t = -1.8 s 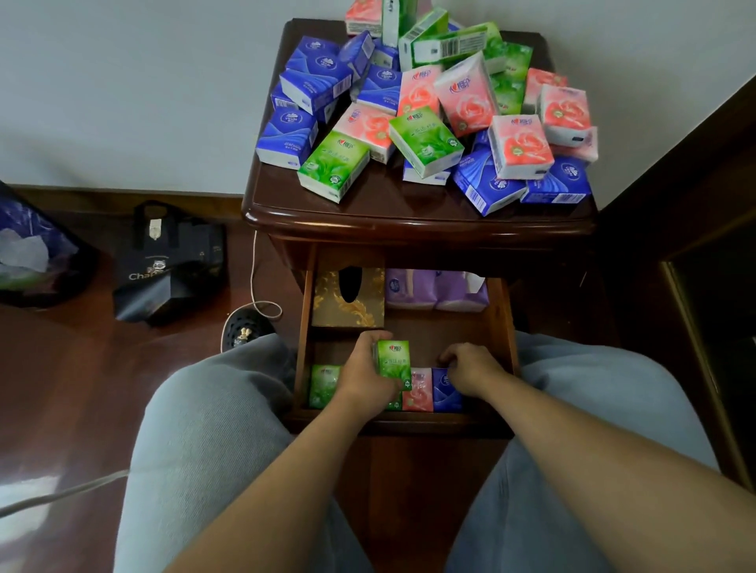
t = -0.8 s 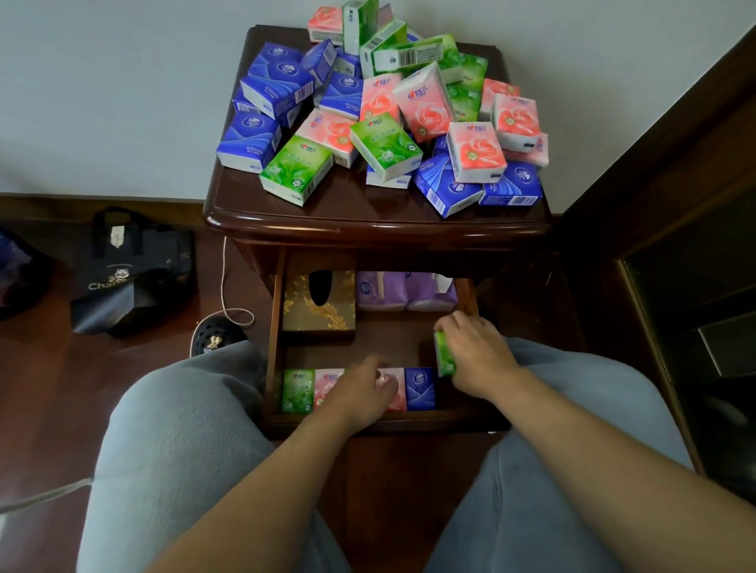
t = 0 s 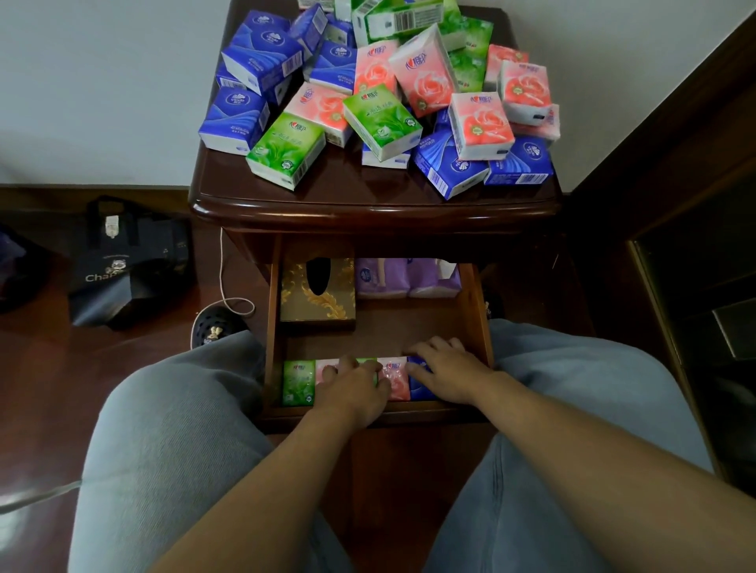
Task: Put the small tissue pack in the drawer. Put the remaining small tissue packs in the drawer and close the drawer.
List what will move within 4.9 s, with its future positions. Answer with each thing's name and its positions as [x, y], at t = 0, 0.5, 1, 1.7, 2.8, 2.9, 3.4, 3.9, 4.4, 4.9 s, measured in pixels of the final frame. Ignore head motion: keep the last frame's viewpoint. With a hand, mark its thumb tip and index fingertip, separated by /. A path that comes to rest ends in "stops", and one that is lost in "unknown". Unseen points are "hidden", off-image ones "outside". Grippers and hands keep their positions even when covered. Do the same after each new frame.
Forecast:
wooden drawer: hidden hidden [381, 237] [383, 259] [388, 318] [389, 317] [395, 329] stops
green tissue pack: [382, 121] [382, 121] [382, 121] [382, 121] [382, 121] [382, 121] [382, 121] [393, 118] [303, 230] [216, 325]
pink tissue pack: [481, 124] [481, 124] [481, 124] [481, 124] [481, 124] [481, 124] [481, 124] [479, 115] [431, 225] [344, 324]
left hand: [389, 376]/[380, 363] [366, 322]/[345, 304] [305, 204]/[217, 219] [297, 259]/[199, 272] [373, 433]/[338, 404] [375, 422]/[341, 406] [379, 233]/[368, 204] [413, 132]/[367, 52] [330, 270]/[279, 188] [259, 328]/[177, 298]
right hand: [406, 367]/[408, 347] [407, 302]/[423, 287] [463, 210]/[519, 216] [480, 267]/[532, 274] [426, 415]/[447, 406] [427, 409]/[447, 409] [468, 168]/[503, 125] [456, 133]/[508, 104] [425, 266]/[437, 191] [332, 316]/[363, 305]

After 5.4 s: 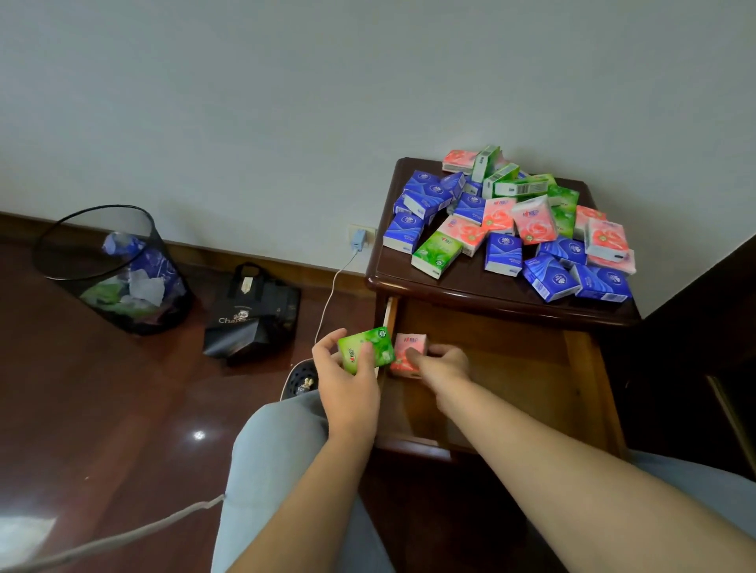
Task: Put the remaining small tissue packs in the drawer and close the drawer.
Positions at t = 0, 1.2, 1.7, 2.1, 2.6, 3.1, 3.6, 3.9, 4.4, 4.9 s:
green tissue pack: [366, 348] [452, 370] [436, 355] [436, 357] stops
blue tissue pack: [550, 278] [550, 278] [550, 278] [550, 278] [550, 278] [531, 305] [535, 339] [522, 379] [436, 417] [402, 405]
green tissue pack: [436, 254] [436, 254] [436, 254] [436, 254] [436, 254] [446, 245] [441, 271] [419, 322] [374, 360] [371, 358]
left hand: [363, 343]/[342, 333] [410, 388]/[417, 357] [416, 396]/[419, 355] [417, 394]/[421, 354] [446, 333]/[459, 292] [453, 286]/[447, 243] [445, 290]/[437, 265] [435, 339]/[402, 291] [411, 363]/[371, 337] [386, 359]/[364, 335]
right hand: [408, 351]/[425, 350] [453, 374]/[465, 368] [430, 358]/[451, 347] [430, 358]/[451, 348] [530, 293]/[555, 267] [518, 320]/[543, 290] [510, 333]/[529, 319] [500, 370]/[514, 356] [432, 412]/[447, 403] [397, 401]/[415, 397]

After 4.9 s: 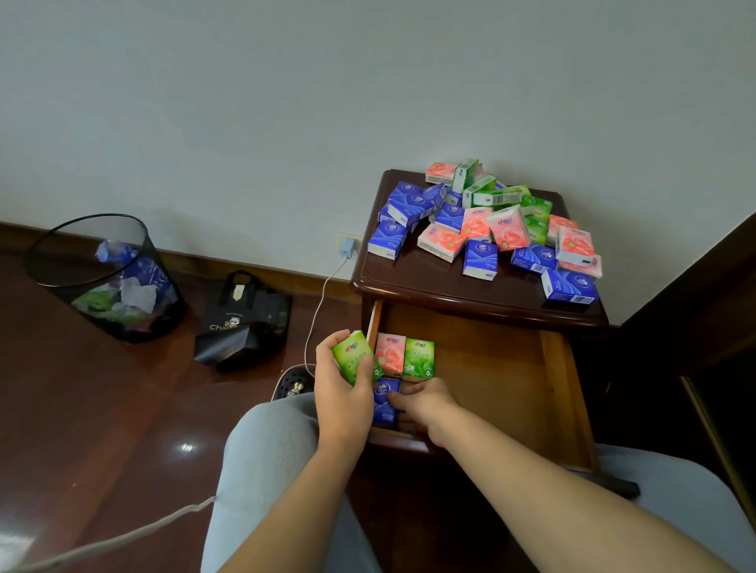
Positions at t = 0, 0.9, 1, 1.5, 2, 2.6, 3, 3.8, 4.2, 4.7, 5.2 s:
green tissue pack: [419, 358] [419, 358] [419, 358] [419, 358] [419, 356] [421, 324] hidden hidden hidden hidden hidden
pink tissue pack: [391, 353] [391, 353] [391, 353] [391, 353] [391, 351] [394, 318] hidden hidden hidden hidden hidden
blue tissue pack: [385, 401] [393, 403] [393, 403] [393, 403] [390, 388] [390, 347] [394, 317] stops
green tissue pack: [356, 357] [383, 374] [393, 383] [419, 403] [414, 397] [418, 362] [422, 330] hidden hidden [421, 325] [421, 325]
blue tissue pack: [569, 286] [569, 286] [569, 286] [569, 286] [569, 286] [569, 286] [569, 286] [564, 283] [551, 294] [546, 298] [536, 337]
blue tissue pack: [481, 259] [481, 259] [481, 259] [481, 259] [481, 259] [481, 259] [481, 259] [481, 259] [481, 259] [481, 256] [461, 308]
left hand: [370, 357]/[349, 334] [361, 349]/[375, 341] [371, 352]/[380, 343] [376, 372]/[356, 341] [378, 374]/[360, 342] [386, 360]/[363, 327] [388, 355]/[364, 324] [466, 317]/[461, 281] [490, 314]/[491, 281] [505, 294]/[492, 258] [464, 336]/[455, 283]
right hand: [382, 399]/[400, 395] [395, 360]/[396, 353] [390, 372]/[393, 362] [427, 407]/[435, 400] [394, 428]/[422, 385] [398, 379]/[426, 355] [399, 339]/[426, 325] [546, 298]/[575, 276] [538, 305]/[563, 296] [534, 311]/[568, 283] [512, 358]/[539, 313]

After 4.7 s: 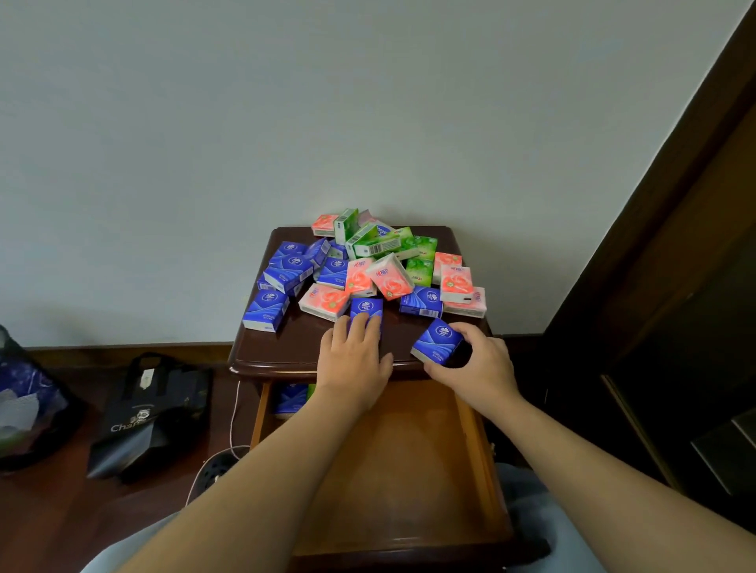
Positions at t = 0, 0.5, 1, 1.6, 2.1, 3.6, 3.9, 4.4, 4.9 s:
blue tissue pack: [437, 343] [424, 393] [331, 470] [288, 448] [288, 435] stops
blue tissue pack: [366, 311] [348, 375] [229, 463] [211, 464] [224, 465] [321, 436] stops
pink tissue pack: [468, 304] [468, 304] [468, 304] [468, 304] [468, 304] [468, 304] [468, 304] [468, 304] [452, 303]
left hand: [390, 350]/[374, 313] [350, 410]/[331, 352] [259, 464]/[206, 436] [237, 454]/[198, 439] [211, 453]/[208, 435] [290, 494]/[291, 460] [290, 492]/[293, 458] [356, 394]/[359, 369] [401, 359]/[407, 333]
right hand: [423, 362]/[453, 325] [397, 427]/[423, 367] [325, 447]/[333, 444] [293, 449]/[303, 442] [308, 432]/[309, 428] [320, 449]/[339, 413] [322, 438]/[342, 413] [423, 330]/[429, 325] [432, 313]/[441, 278]

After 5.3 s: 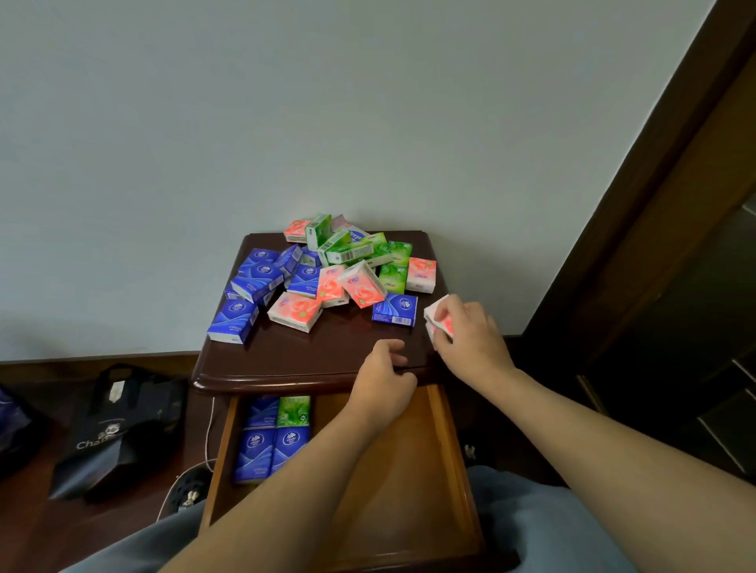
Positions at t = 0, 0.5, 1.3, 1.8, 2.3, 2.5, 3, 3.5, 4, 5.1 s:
pink tissue pack: [441, 317] [410, 377] [282, 479] [260, 517] [282, 485] [267, 492] [257, 514] [254, 508] [233, 524] [233, 524]
pink tissue pack: [435, 334] [373, 390] [175, 495] [174, 495] [178, 499] [178, 498] [174, 498] [179, 498] [238, 477] [280, 506]
left hand: [409, 376]/[403, 343] [402, 411]/[363, 373] [187, 488]/[153, 482] [187, 492]/[153, 484] [197, 489]/[157, 487] [195, 488]/[157, 484] [189, 492]/[155, 486] [189, 488]/[163, 481] [177, 485]/[212, 475] [230, 512]/[213, 460]
right hand: [436, 329]/[440, 318] [387, 403]/[415, 353] [262, 471]/[273, 471] [244, 538]/[256, 512] [258, 492]/[269, 475] [247, 501]/[272, 480] [237, 534]/[267, 511] [244, 515]/[253, 513] [231, 472]/[243, 465] [252, 539]/[308, 486]

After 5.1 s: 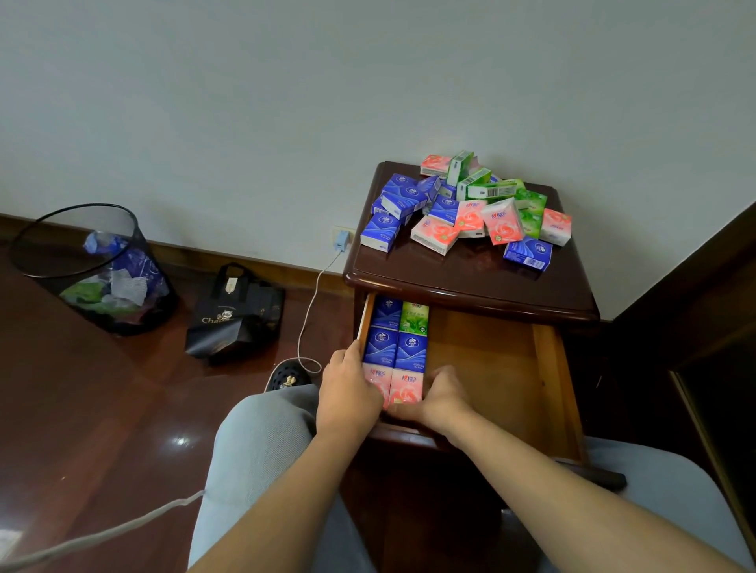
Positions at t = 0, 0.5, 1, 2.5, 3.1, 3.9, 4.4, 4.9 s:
pink tissue pack: [435, 234] [435, 234] [433, 229] [446, 312] [449, 353] [446, 340] stops
blue tissue pack: [403, 198] [403, 198] [403, 198] [394, 308] [393, 352] [408, 352] [484, 358] [473, 346]
left hand: [371, 380]/[358, 338] [373, 377]/[358, 338] [383, 283]/[376, 250] [418, 323]/[384, 292] [405, 347]/[391, 326] [394, 329]/[397, 321] [441, 348]/[438, 326] [443, 349]/[456, 326]
right hand: [383, 405]/[426, 382] [375, 409]/[422, 376] [421, 267]/[435, 228] [425, 339]/[446, 303] [453, 348]/[454, 349] [454, 329]/[451, 329] [479, 351]/[496, 351] [470, 338]/[485, 325]

